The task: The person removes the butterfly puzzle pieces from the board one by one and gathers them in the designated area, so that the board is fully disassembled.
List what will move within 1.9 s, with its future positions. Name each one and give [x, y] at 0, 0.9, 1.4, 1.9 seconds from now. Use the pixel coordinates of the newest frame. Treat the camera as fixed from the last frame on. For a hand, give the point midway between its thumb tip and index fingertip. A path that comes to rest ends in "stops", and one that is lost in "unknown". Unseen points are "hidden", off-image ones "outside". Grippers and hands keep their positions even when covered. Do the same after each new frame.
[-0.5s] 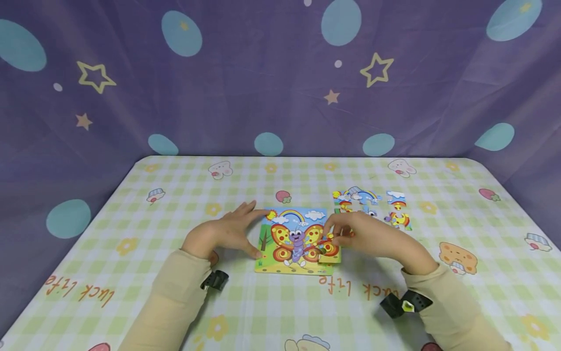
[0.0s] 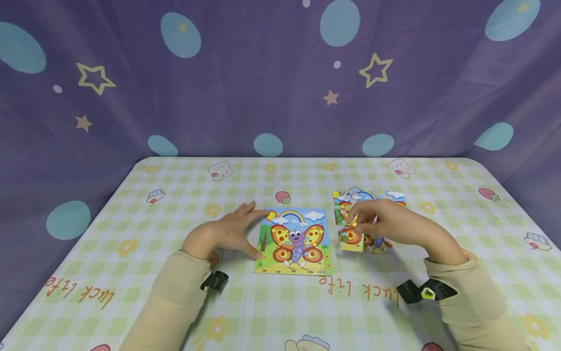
butterfly wing corner puzzle piece: [352, 240] [390, 230] [403, 236] hidden
right hand: [346, 229] [382, 218] [393, 224] unknown

